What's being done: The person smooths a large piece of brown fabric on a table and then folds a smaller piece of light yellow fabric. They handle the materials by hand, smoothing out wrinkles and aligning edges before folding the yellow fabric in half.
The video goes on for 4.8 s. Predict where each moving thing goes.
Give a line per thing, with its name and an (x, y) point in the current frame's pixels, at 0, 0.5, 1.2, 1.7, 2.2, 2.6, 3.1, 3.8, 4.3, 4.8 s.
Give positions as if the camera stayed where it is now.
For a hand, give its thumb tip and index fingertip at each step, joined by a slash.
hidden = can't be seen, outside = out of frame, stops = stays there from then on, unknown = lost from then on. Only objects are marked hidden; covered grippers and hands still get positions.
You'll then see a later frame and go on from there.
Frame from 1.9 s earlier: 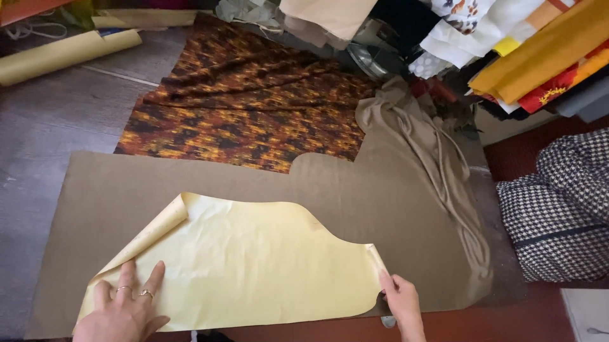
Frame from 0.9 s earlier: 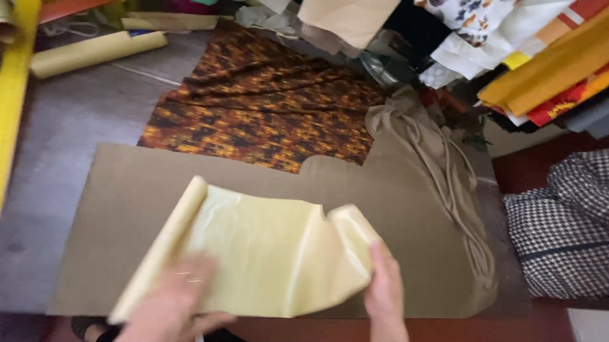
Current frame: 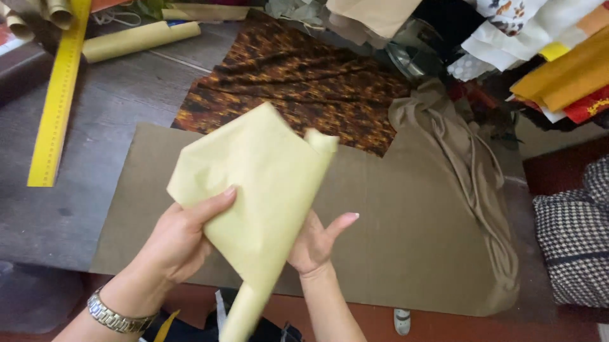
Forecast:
light yellow paper pattern piece: (262, 195) (221, 188) (232, 215) (230, 225) (282, 240) (283, 214) (274, 219) (271, 225) stops
left hand: (232, 193)/(240, 173) (209, 201)/(208, 184) (204, 213)/(236, 208) (145, 204)/(143, 195) (172, 206)/(185, 184) (127, 180)/(113, 136) (154, 188)/(163, 189) (145, 197)/(151, 197) (142, 204)/(149, 202) (147, 204)/(147, 199)
right hand: (357, 216)/(291, 180) (300, 232)/(268, 231) (292, 225)/(241, 216) (318, 263)/(307, 238) (363, 223)/(361, 215) (407, 232)/(402, 202) (372, 224)/(374, 217) (389, 240)/(399, 243) (391, 239)/(395, 242) (394, 239)/(396, 241)

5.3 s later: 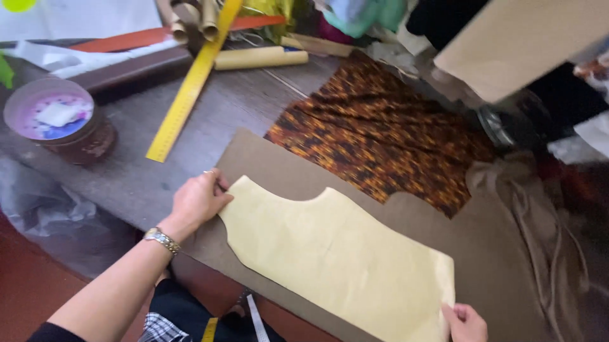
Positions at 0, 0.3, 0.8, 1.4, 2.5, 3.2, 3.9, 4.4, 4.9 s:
light yellow paper pattern piece: (333, 261) (339, 259) (323, 251) (321, 249) (331, 250) (331, 251) (324, 243) (320, 244) (327, 251)
left hand: (228, 199)/(224, 191) (230, 197)/(228, 196) (232, 201)/(238, 200) (268, 236)/(262, 199) (268, 240)/(271, 201) (236, 250)/(271, 207) unknown
right hand: (445, 307)/(450, 311) (448, 305)/(453, 308) (446, 305)/(449, 305) (450, 306)/(451, 308) (456, 305)/(457, 307) (444, 315)/(464, 309) (449, 341)/(460, 332) outside/(454, 334) outside/(442, 313)

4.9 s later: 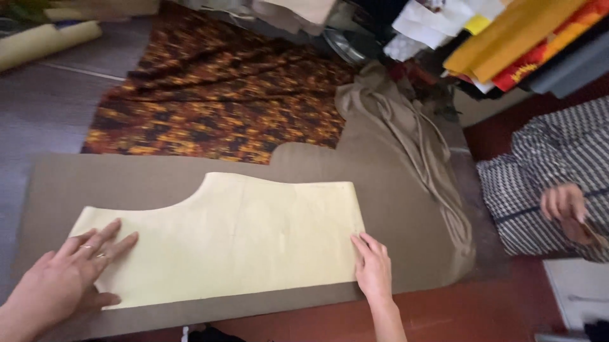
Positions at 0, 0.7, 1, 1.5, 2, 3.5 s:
left hand: (116, 302)/(133, 233) (131, 296)/(134, 234) (130, 297)/(133, 235) (134, 294)/(131, 236) (136, 293)/(133, 235) (124, 289)/(141, 229)
right hand: (363, 259)/(353, 236) (276, 228)/(276, 206) (189, 222)/(193, 194) (192, 216)/(199, 188) (195, 216)/(200, 187) (209, 211)/(212, 189)

